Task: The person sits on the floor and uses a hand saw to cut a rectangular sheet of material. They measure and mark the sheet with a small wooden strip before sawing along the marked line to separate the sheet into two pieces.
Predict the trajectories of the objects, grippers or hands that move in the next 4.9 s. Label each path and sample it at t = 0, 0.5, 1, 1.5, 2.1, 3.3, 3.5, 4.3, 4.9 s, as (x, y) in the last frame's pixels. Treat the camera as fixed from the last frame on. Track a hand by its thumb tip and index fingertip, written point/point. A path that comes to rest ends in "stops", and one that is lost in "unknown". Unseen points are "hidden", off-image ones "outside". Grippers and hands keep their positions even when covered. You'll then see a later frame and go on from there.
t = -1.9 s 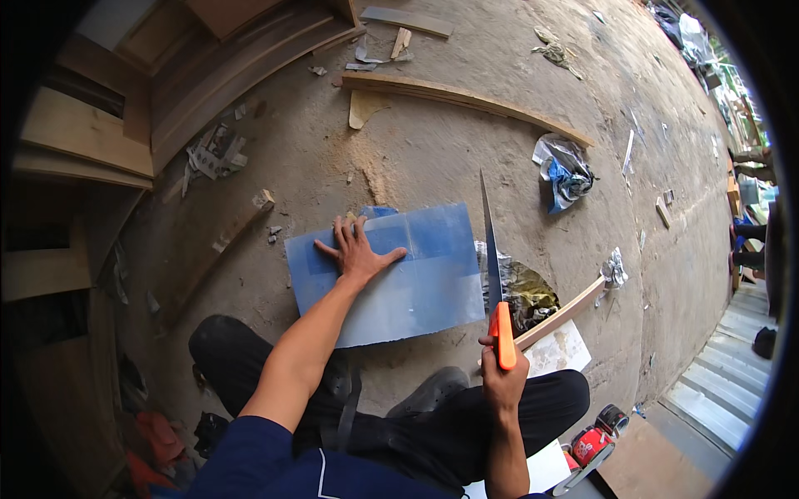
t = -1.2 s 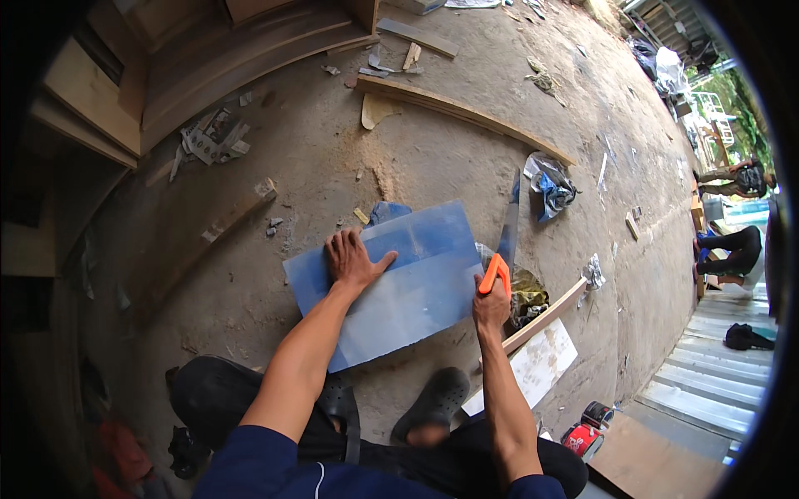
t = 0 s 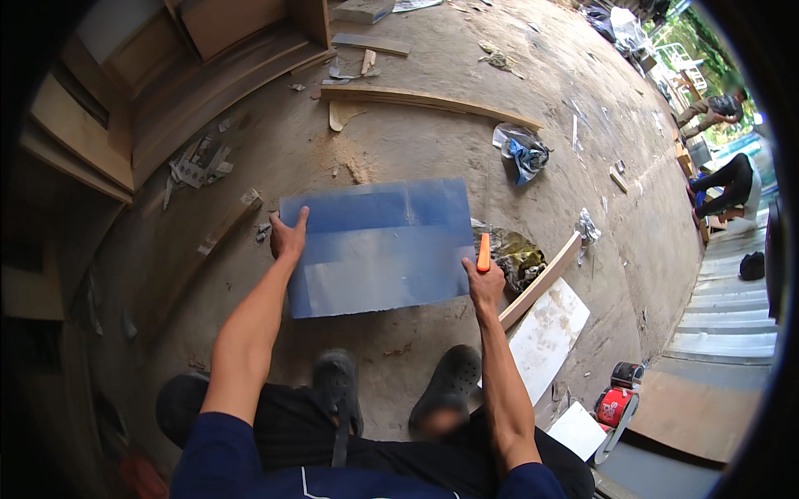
hand saw with orange handle: (484, 228) (468, 232) (467, 232) (463, 225) (406, 246) (406, 278) (412, 273) (406, 264) (394, 269)
blue rectangular sheet: (378, 246) (375, 239) (366, 254) (358, 260) (362, 261) (362, 264) (363, 261) stops
left hand: (306, 210)/(278, 214) (379, 197)/(358, 178) (381, 213)/(356, 197) (367, 216)/(342, 199) (361, 211)/(346, 204) (357, 203)/(340, 205) (356, 203)/(343, 203) (363, 207)/(351, 204) (359, 208)/(349, 209)
right hand: (464, 260)/(475, 265) (452, 270)/(464, 270) (446, 275)/(461, 260) (446, 270)/(461, 250) (416, 285)/(422, 297) (408, 325)/(422, 340) (420, 318)/(434, 333) (409, 303)/(420, 315) (390, 313)/(398, 323)

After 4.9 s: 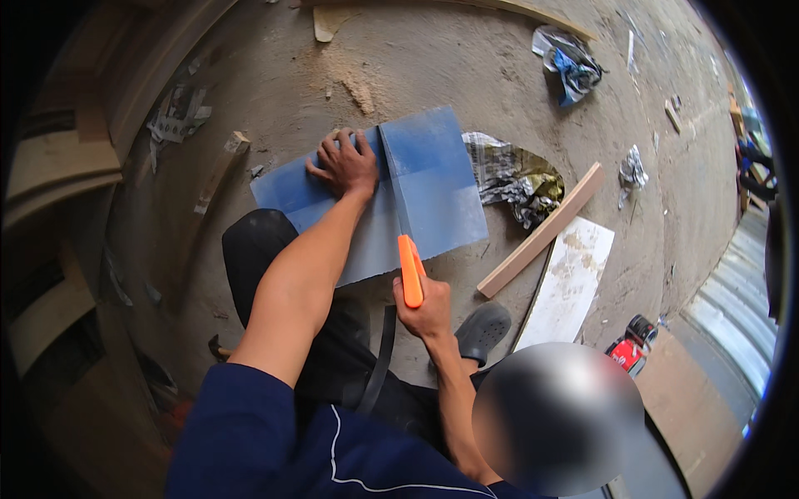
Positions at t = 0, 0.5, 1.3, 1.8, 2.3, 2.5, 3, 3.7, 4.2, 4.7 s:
hand saw with orange handle: (401, 225) (435, 271) (440, 274) (439, 286) (453, 262) (455, 262) (449, 214) (427, 206) (422, 217) (425, 200)
left hand: (360, 134)/(349, 134) (360, 129)/(350, 132) (368, 133)/(349, 128) (367, 131)/(350, 124) (384, 165)/(346, 139) (411, 218)/(364, 148) (414, 226)/(372, 151) (404, 259)/(390, 174) (398, 213)/(374, 131) (399, 211)/(378, 127)
right hand: (397, 280)/(406, 288) (436, 348)/(443, 355) (449, 346)/(453, 350) (444, 356)/(450, 362) (472, 330)/(482, 332) (473, 331)/(480, 331) (462, 282)/(470, 286) (440, 263)/(449, 266) (424, 272)/(434, 282) (432, 255)/(442, 267)

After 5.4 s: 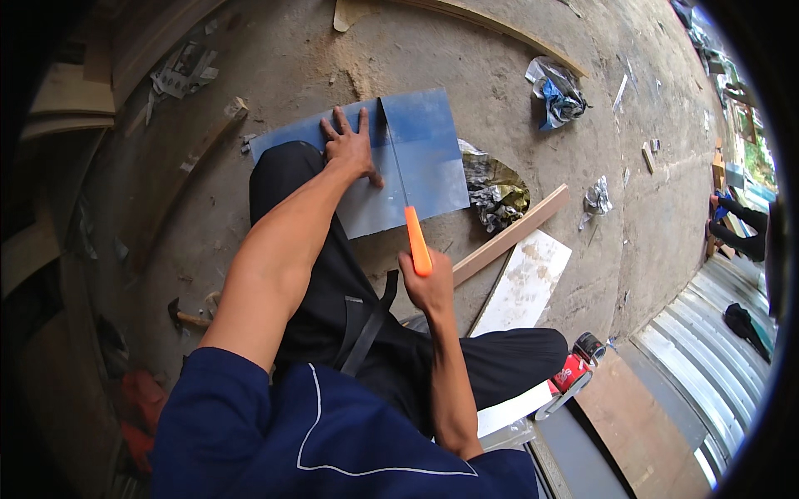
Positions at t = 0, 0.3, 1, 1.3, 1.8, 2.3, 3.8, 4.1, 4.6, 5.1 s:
hand saw with orange handle: (404, 196) (414, 209) (406, 209) (411, 203) (399, 172) (413, 213) (398, 200) (414, 200) (418, 220) (423, 220)
blue rectangular sheet: (365, 167) (368, 164) (375, 161) (373, 158) (376, 157) (374, 169) (380, 164) (381, 165) (376, 170) (376, 169)
left hand: (377, 186)/(361, 110) (370, 187)/(362, 113) (347, 102)/(335, 108) (345, 102)/(334, 108) (356, 104)/(343, 109) (364, 106)/(351, 110) (355, 103)/(343, 110) (362, 99)/(351, 107) (368, 104)/(360, 111) (365, 98)/(358, 107)
right hand: (402, 256)/(412, 265) (420, 276)/(429, 285) (408, 276)/(418, 283) (416, 267)/(424, 272) (393, 223)/(401, 229) (408, 277)/(416, 284) (390, 262)/(400, 267) (412, 261)/(419, 265) (414, 280)/(420, 287) (420, 282)/(425, 288)

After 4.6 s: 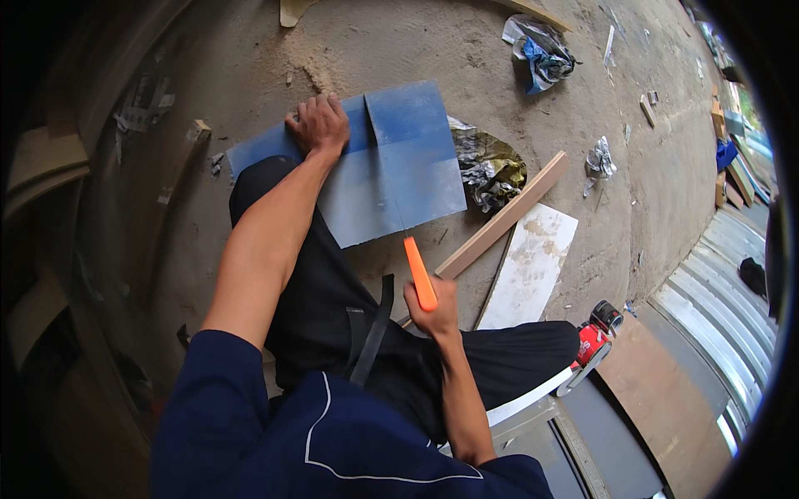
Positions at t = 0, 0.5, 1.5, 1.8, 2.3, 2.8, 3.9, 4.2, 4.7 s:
hand saw with orange handle: (401, 218) (406, 218) (404, 223) (399, 182) (412, 237) (400, 190) (397, 224) (393, 184) (399, 186)
right hand: (406, 284)/(414, 291) (412, 285)/(419, 290) (407, 288)/(415, 297) (405, 241)/(413, 251) (416, 311)/(423, 318) (404, 251)/(412, 264) (402, 295)/(410, 305) (395, 243)/(403, 254) (401, 246)/(409, 259)

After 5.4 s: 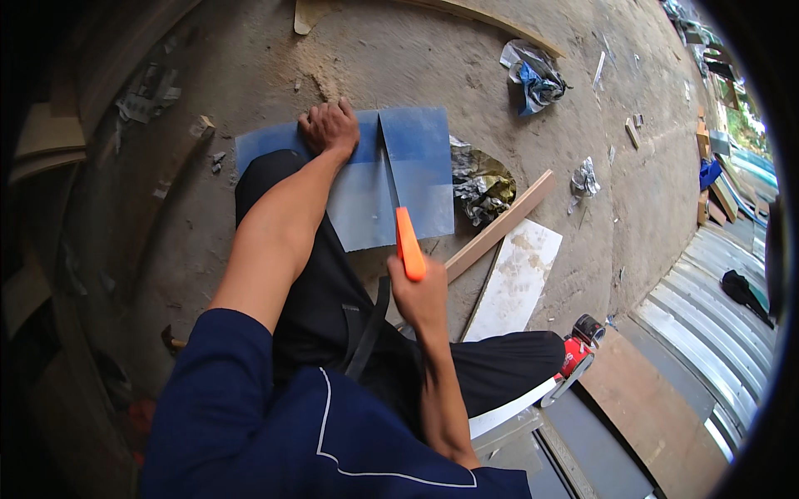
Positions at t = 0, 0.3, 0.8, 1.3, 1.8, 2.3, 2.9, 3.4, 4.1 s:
hand saw with orange handle: (396, 200) (397, 195) (405, 190) (395, 187) (402, 226) (397, 219) (404, 234) (408, 222) (410, 224)
blue rectangular sheet: (351, 180) (355, 173) (355, 170) (358, 170) (352, 169) (360, 161) (356, 155) (359, 162) (356, 164)
left hand: (344, 97)/(336, 109) (340, 98)/(335, 112) (338, 96)/(334, 110) (339, 95)/(337, 111) (336, 97)/(331, 112) (328, 92)/(322, 109) (314, 90)/(309, 108) (324, 93)/(319, 109) (332, 96)/(328, 112)
right hand: (395, 265)/(402, 277) (395, 253)/(403, 268) (410, 247)/(417, 262) (398, 248)/(408, 260) (400, 299)/(408, 311) (393, 294)/(403, 299) (394, 321)/(404, 321) (410, 297)/(419, 301) (415, 296)/(421, 303)

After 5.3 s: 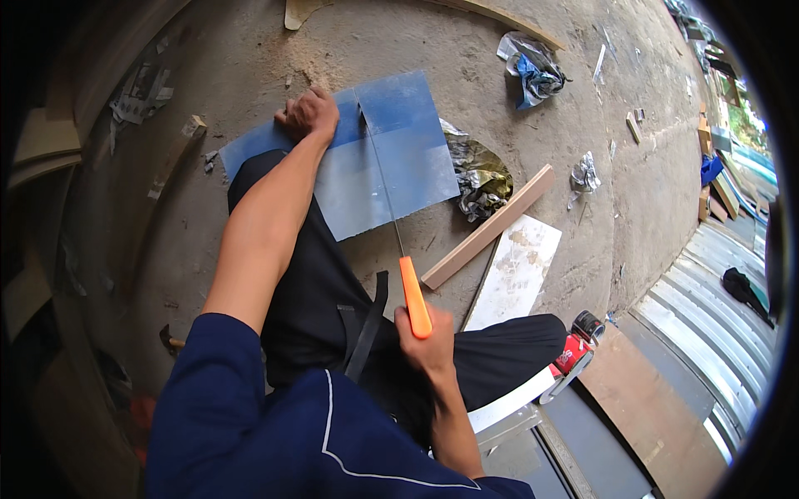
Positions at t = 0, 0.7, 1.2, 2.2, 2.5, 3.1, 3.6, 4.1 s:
hand saw with orange handle: (398, 237) (394, 218) (382, 180) (394, 209) (386, 175) (385, 204) (387, 178) (377, 199)
left hand: (316, 85)/(317, 105) (320, 89)/(318, 107) (326, 91)/(323, 106) (329, 92)/(329, 109) (322, 90)/(320, 109) (335, 102)/(330, 116) (337, 95)/(333, 110) (345, 91)/(336, 100)
right hand: (397, 305)/(407, 314) (394, 290)/(403, 298) (381, 237)/(389, 244) (397, 274)/(403, 289) (388, 232)/(396, 244) (377, 258)/(385, 265) (384, 219)/(394, 245) (376, 244)/(385, 250)

